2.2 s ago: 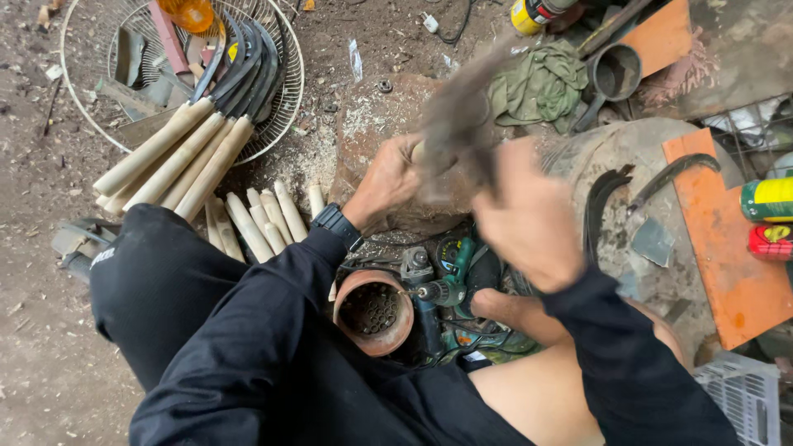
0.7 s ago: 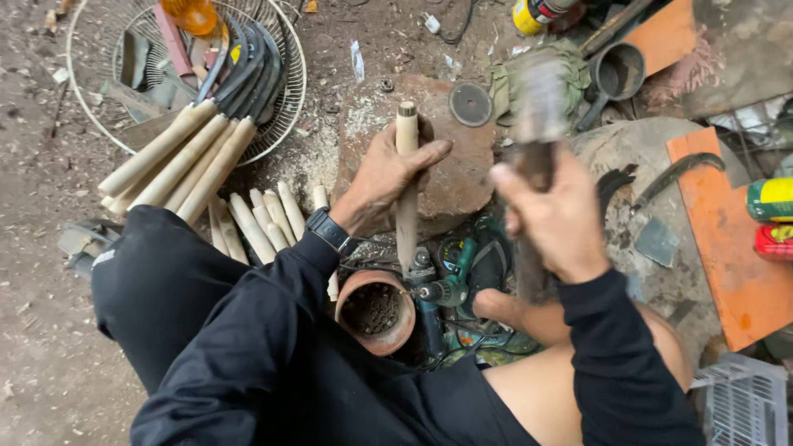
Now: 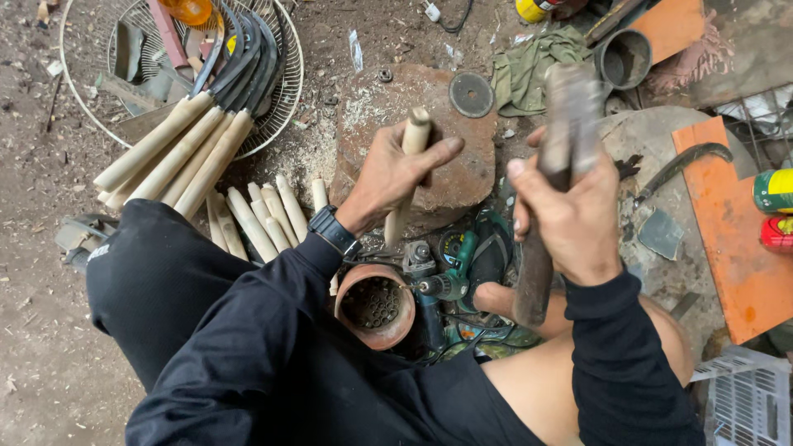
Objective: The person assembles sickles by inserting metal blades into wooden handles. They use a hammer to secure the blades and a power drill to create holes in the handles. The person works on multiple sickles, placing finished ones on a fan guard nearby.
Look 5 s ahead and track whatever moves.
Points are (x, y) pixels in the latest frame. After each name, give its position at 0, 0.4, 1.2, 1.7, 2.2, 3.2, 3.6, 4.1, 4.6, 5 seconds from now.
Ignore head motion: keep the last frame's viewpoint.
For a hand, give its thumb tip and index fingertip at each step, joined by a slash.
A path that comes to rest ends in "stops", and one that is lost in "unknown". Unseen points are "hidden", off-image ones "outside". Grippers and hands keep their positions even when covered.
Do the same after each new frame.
claw hammer: (554, 180) (533, 171) (449, 168) (512, 190) (518, 161) (476, 198) (484, 163) (500, 148) (484, 159) (493, 195)
wooden handle with metal ferrule: (406, 173) (423, 154) (415, 168) (409, 177) (423, 152) (407, 176) (410, 124) (419, 145) (425, 140) (409, 168)
left hand: (455, 145)/(440, 154) (457, 152)/(455, 158) (434, 163)/(427, 154) (453, 141)/(436, 140) (457, 155)/(446, 161) (446, 138)/(437, 131) (450, 129)/(447, 122) (452, 152)/(452, 151) (449, 159)/(445, 152) (450, 129)/(436, 124)
right hand: (516, 170)/(533, 146) (493, 173)/(525, 147) (444, 190)/(453, 160) (477, 178)/(484, 153) (483, 163)/(506, 138) (449, 175)/(452, 172) (458, 154)/(468, 140) (481, 150)/(508, 136) (461, 169)/(472, 131) (463, 168)/(472, 167)

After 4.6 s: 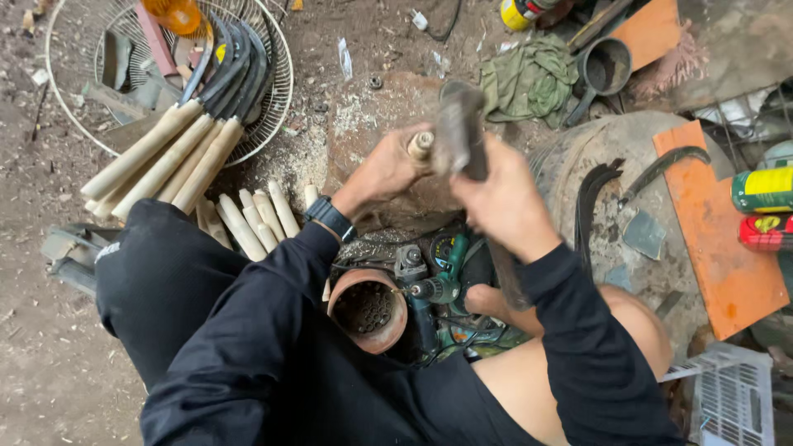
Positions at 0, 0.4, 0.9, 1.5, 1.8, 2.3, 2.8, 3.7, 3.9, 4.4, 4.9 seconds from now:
claw hammer: (475, 167) (483, 202) (471, 205) (474, 161) (477, 164) (466, 207) (461, 210) (483, 154) (465, 164) (471, 192) (451, 214)
wooden handle with metal ferrule: (418, 150) (402, 177) (408, 186) (417, 152) (418, 151) (404, 171) (405, 184) (420, 151) (416, 150) (395, 154) (398, 161)
left hand: (441, 168)/(437, 161) (442, 139)/(427, 134) (440, 153)/(444, 139) (440, 163)/(440, 161) (443, 166)/(432, 164) (443, 137)/(435, 140) (436, 157)/(441, 144) (451, 162)/(458, 131) (441, 160)/(444, 149) (432, 137)/(417, 126) (438, 147)/(431, 141)
right hand: (453, 177)/(462, 140) (455, 176)/(464, 175) (446, 180)/(441, 167) (463, 169)/(487, 149) (461, 179)/(472, 149) (442, 187)/(446, 180) (442, 183)/(436, 178) (460, 166)/(486, 141) (454, 172)/(470, 132) (452, 179)/(457, 178) (440, 185)/(459, 167)

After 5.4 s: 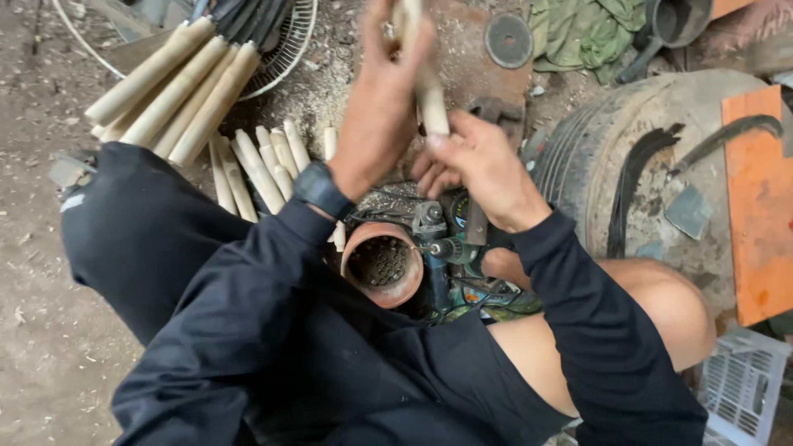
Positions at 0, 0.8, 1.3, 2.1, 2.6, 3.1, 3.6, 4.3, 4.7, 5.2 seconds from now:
wooden handle with metal ferrule: (421, 62) (365, 93) (332, 24) (314, 9) outside outside outside outside outside outside
green power drill: (458, 250) (452, 257) (434, 250) (409, 148) (450, 168) (431, 181) (415, 194) (408, 190) (410, 195) (443, 190)
left hand: (420, 82)/(435, 25) (388, 79)/(386, 88) (377, 29)/(362, 27) outside outside outside outside outside outside outside
right hand: (428, 137)/(417, 135) (453, 281)/(455, 247) (434, 247)/(428, 203) (424, 270)/(446, 118) (434, 222)/(453, 155) (438, 235)/(458, 160) (432, 235)/(444, 167) (427, 241)/(432, 168) (428, 247)/(435, 173) (448, 248)/(451, 206)

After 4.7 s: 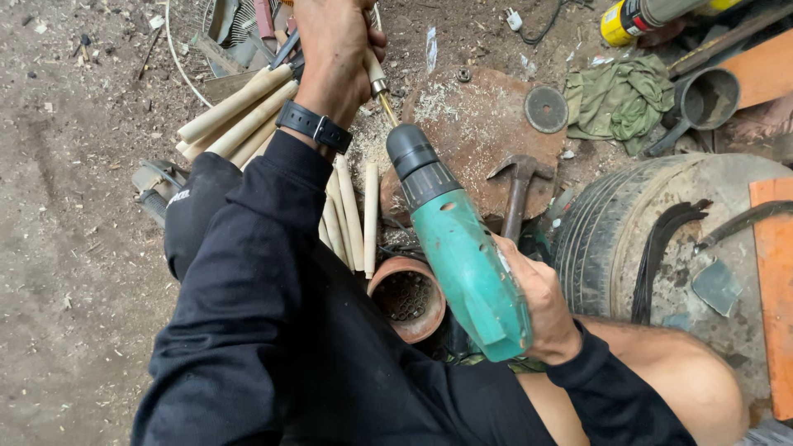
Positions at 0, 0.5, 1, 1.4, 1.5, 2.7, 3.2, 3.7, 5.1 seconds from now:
wooden handle with metal ferrule: (367, 52) (375, 56) (369, 44) (365, 46) (364, 46) (332, 14) (333, 13) (356, 36) (363, 51)
green power drill: (458, 244) (487, 244) (474, 247) (470, 249) (470, 251) (529, 245) (513, 255) (496, 262) (512, 256)
left hand: outside/(361, 9) (390, 7)/(379, 16) (383, 12)/(374, 21) (373, 17)/outside (375, 20)/outside outside outside outside outside
right hand: (467, 296)/(481, 228) (484, 302)/(492, 261) (475, 303)/(490, 248) (476, 306)/(490, 243) (480, 306)/(492, 243) (498, 298)/(503, 253) (510, 305)/(496, 269) (487, 309)/(507, 267) (504, 309)/(491, 293)

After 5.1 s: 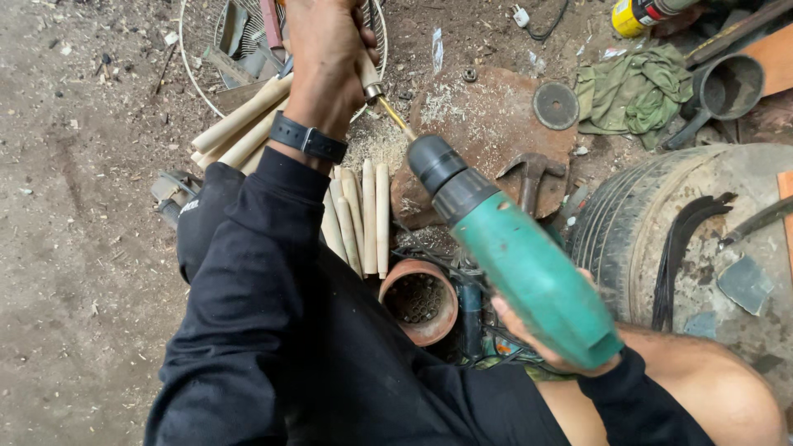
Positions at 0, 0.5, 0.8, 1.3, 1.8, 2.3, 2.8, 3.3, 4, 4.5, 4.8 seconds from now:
wooden handle with metal ferrule: (359, 56) (347, 34) (351, 32) (358, 28) (346, 36) (352, 37) (355, 39) (357, 43) (356, 38) stops
green power drill: (517, 256) (498, 255) (531, 249) (535, 208) (507, 209) (505, 213) (502, 214) stops
left hand: outside/(353, 4) (354, 1)/(351, 16) unknown
right hand: (510, 310)/(495, 294) (480, 308)/(485, 283) (502, 305)/(505, 250) (505, 246)/(511, 239) (485, 251)/(489, 241) (483, 253)/(486, 244) (482, 254)/(483, 246) (480, 254)/(482, 248) (478, 250)/(479, 244) (477, 255)/(478, 251) (478, 256)/(480, 251)

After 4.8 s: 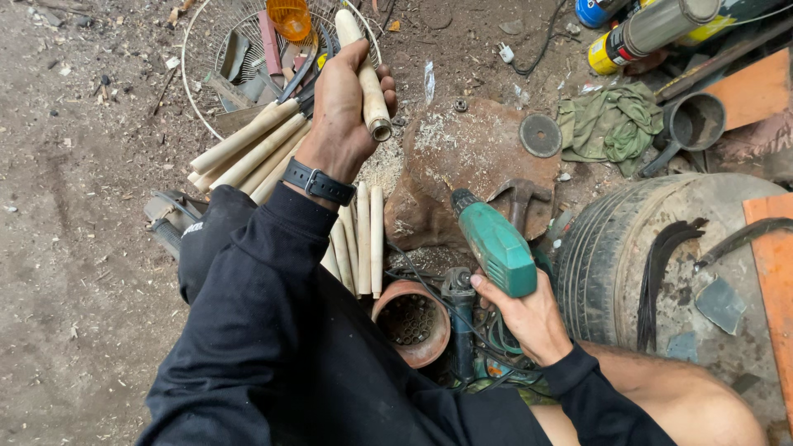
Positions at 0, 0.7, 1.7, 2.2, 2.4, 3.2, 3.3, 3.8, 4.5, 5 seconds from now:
wooden handle with metal ferrule: (363, 74) (335, 61) (343, 53) (355, 55) (356, 56) (359, 64) (360, 68) (363, 73) (347, 75) (362, 82)
green power drill: (494, 243) (505, 287) (483, 296) (482, 294) (479, 294) (480, 295) (480, 296) (477, 292) (469, 287) (497, 287)
left hand: (359, 46)/(372, 55) (332, 38)/(340, 45) (348, 30)/(353, 43) (368, 34)/(346, 38) (368, 31)/(346, 36) (372, 39)/(328, 30) (375, 33)/(347, 33) (380, 42)/(345, 31) (364, 52)/(323, 44) (377, 60)/(335, 38)
right hand: (475, 281)/(477, 276) (481, 322)/(498, 298) (488, 333)/(503, 284) (484, 329)/(506, 268) (485, 333)/(508, 268) (484, 331)/(506, 268) (484, 332)/(504, 269) (483, 328)/(497, 268) (476, 335)/(481, 286) (481, 331)/(486, 309)

